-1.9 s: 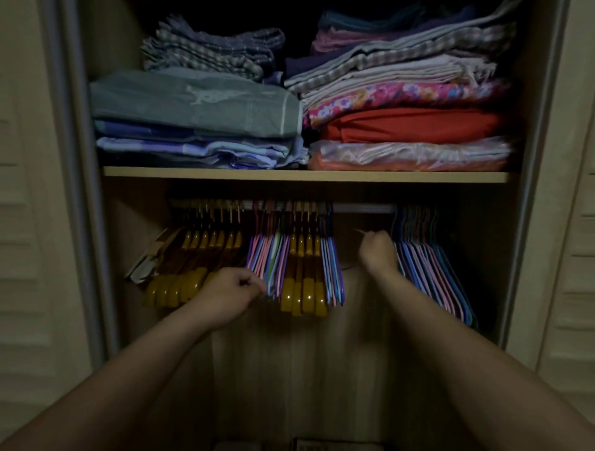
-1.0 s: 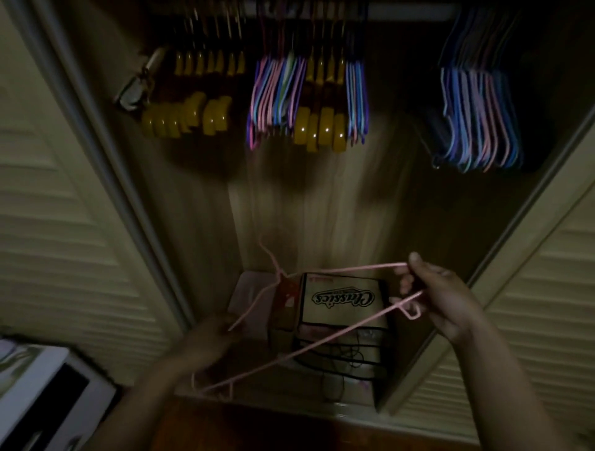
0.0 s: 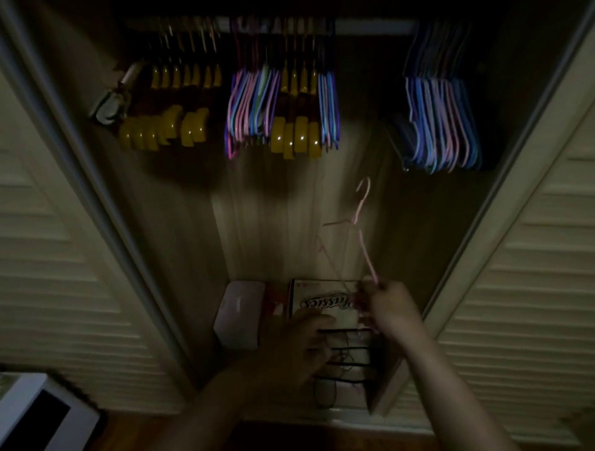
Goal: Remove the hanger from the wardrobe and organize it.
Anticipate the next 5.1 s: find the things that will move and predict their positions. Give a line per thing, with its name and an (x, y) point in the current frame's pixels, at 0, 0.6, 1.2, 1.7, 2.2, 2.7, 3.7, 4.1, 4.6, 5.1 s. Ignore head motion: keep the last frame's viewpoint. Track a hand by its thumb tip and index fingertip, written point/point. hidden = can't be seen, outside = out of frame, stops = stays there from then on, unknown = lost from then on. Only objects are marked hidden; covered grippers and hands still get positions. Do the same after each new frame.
pink wire hanger: (351, 249) (402, 75) (408, 99) stops
purple wire hanger: (337, 107) (337, 107) (337, 107) (343, 100) (358, 124) (304, 330) (263, 304) (376, 234) (382, 91) (391, 86)
left hand: (331, 344)/(337, 315) (284, 144)/(294, 145) (256, 151)/(265, 154) (234, 159)/(242, 160) (264, 205)/(273, 202) (258, 331)/(241, 308) (298, 298)/(295, 304) (281, 252)/(288, 249) (264, 175)/(274, 179) (265, 180)/(273, 183)
right hand: (361, 283)/(351, 296) (406, 106)/(404, 96) (370, 92)/(374, 98) (344, 106)/(343, 111) (380, 90)/(371, 114) (359, 271)/(350, 295) (282, 330)/(276, 331) (398, 251)/(401, 269) (397, 109)/(398, 122) (424, 99)/(424, 100)

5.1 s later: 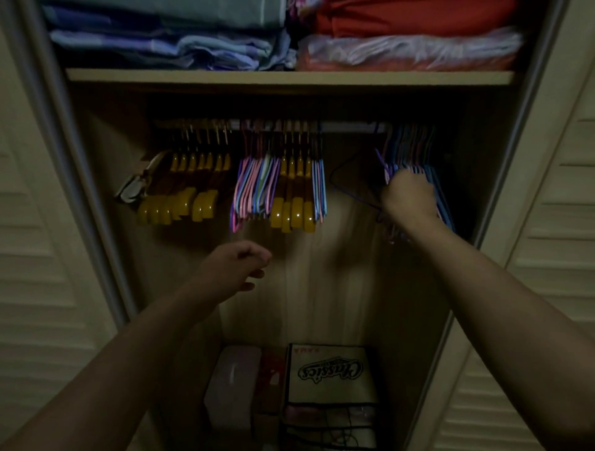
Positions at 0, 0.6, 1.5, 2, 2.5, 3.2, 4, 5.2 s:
purple wire hanger: (372, 175) (382, 180) (387, 196) stops
light blue wire hanger: (324, 188) (324, 188) (338, 171) (364, 173) (339, 259) (305, 395) (256, 375) (377, 169)
left hand: (264, 256)/(271, 259) (257, 253)/(264, 256) (238, 243)/(246, 245) (255, 307)/(259, 307) (255, 320)/(260, 320) outside (269, 359)/(279, 362) (258, 189)/(267, 196)
right hand: (399, 187)/(400, 187) (392, 201)/(397, 184) (344, 157)/(340, 171) (370, 163)/(369, 171) (346, 224)/(344, 230) (367, 284)/(360, 295) (273, 418)/(268, 392) (375, 187)/(384, 159)

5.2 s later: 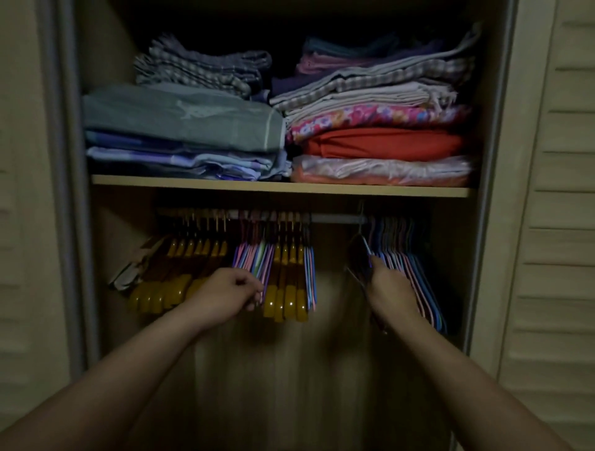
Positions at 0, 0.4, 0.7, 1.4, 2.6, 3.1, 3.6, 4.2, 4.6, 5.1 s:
light blue wire hanger: (364, 256) (369, 263) (371, 279) (371, 279) (371, 279) (371, 279) (371, 279) (371, 279) (371, 279) hidden
blue wire hanger: (313, 274) (313, 274) (313, 274) (322, 251) outside outside outside outside (346, 362) (350, 276)
left hand: (255, 284)/(263, 291) (246, 302)/(255, 309) (240, 310)/(248, 318) (218, 316)/(230, 321) outside outside outside outside (256, 400)/(263, 388) (236, 272)/(238, 254)
right hand: (364, 279)/(370, 252) (370, 290)/(373, 273) (353, 286)/(358, 264) (327, 227)/(324, 226) (342, 409)/(330, 397) (361, 446)/(361, 437) outside outside (363, 381)/(355, 398) (360, 295)/(356, 307)

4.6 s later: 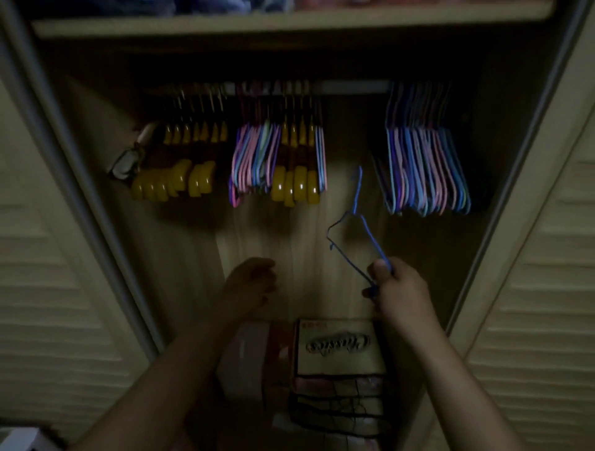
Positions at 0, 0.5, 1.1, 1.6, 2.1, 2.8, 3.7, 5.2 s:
blue wire hanger: (359, 244) (368, 155) (368, 143) (374, 138) (384, 160) stops
pink wire hanger: (324, 158) (324, 158) (324, 158) (324, 158) (323, 162) (351, 123) (303, 341) (327, 318)
left hand: (270, 276)/(276, 266) (236, 150)/(236, 130) (206, 104)/(175, 16) (200, 93)/(180, 17) (204, 102)/(177, 10) (206, 106)/(177, 12) (266, 367)/(258, 347) (303, 318)/(307, 316)
right hand: (376, 257)/(367, 272) (379, 172)/(373, 186) (368, 149)/(367, 161) (358, 159)/(370, 134) (321, 170)/(316, 175) (352, 107)/(345, 102) (366, 282)/(361, 275) (356, 326)/(354, 344)

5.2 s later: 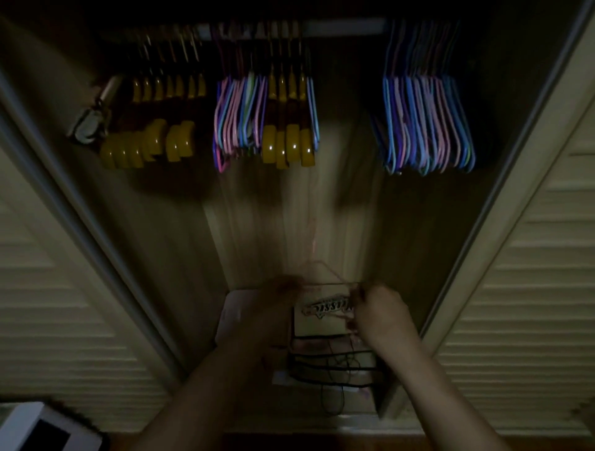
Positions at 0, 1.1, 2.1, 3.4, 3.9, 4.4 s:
pink wire hanger: (325, 284) (371, 89) (380, 123) stops
pale turquoise wire hanger: (315, 112) (315, 112) (313, 106) (343, 56) (342, 214) (327, 297)
left hand: (302, 285)/(306, 283) (194, 29)/outside (196, 36)/outside (194, 35)/outside (209, 35)/outside (282, 312)/(285, 314)
right hand: (357, 291)/(355, 309) (378, 113)/(385, 90) (307, 108)/(311, 122) outside/(336, 14) (353, 147)/(346, 166) (412, 212)/(423, 236)

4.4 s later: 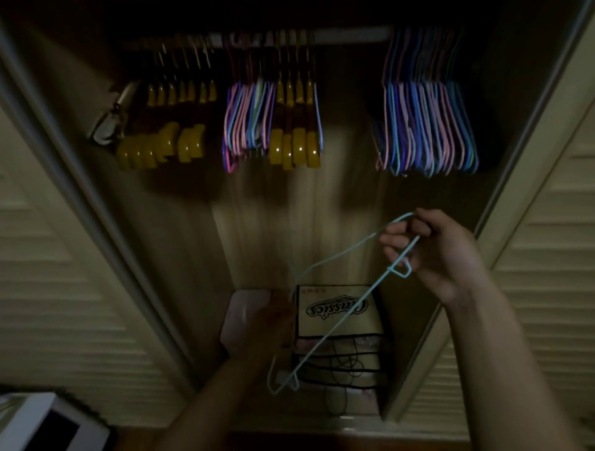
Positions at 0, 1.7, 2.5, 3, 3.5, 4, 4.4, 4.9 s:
pale turquoise wire hanger: (330, 293) (337, 264) (377, 91) (377, 107) (381, 117) stops
lavender wire hanger: (319, 116) (319, 116) (319, 116) (319, 116) (319, 116) (320, 110) (343, 79) (335, 165)
left hand: (287, 308)/(290, 311) (276, 263)/(270, 247) (193, 41)/outside (191, 39)/outside (198, 39)/outside (195, 41)/outside (198, 46)/outside (199, 58)/outside
right hand: (414, 212)/(423, 234) (353, 288)/(348, 294) (375, 108)/(376, 124) (375, 130)/(378, 98) (338, 109)/(341, 101) (315, 128)/(317, 112) (352, 46)/(341, 30) (350, 93)/(339, 95)

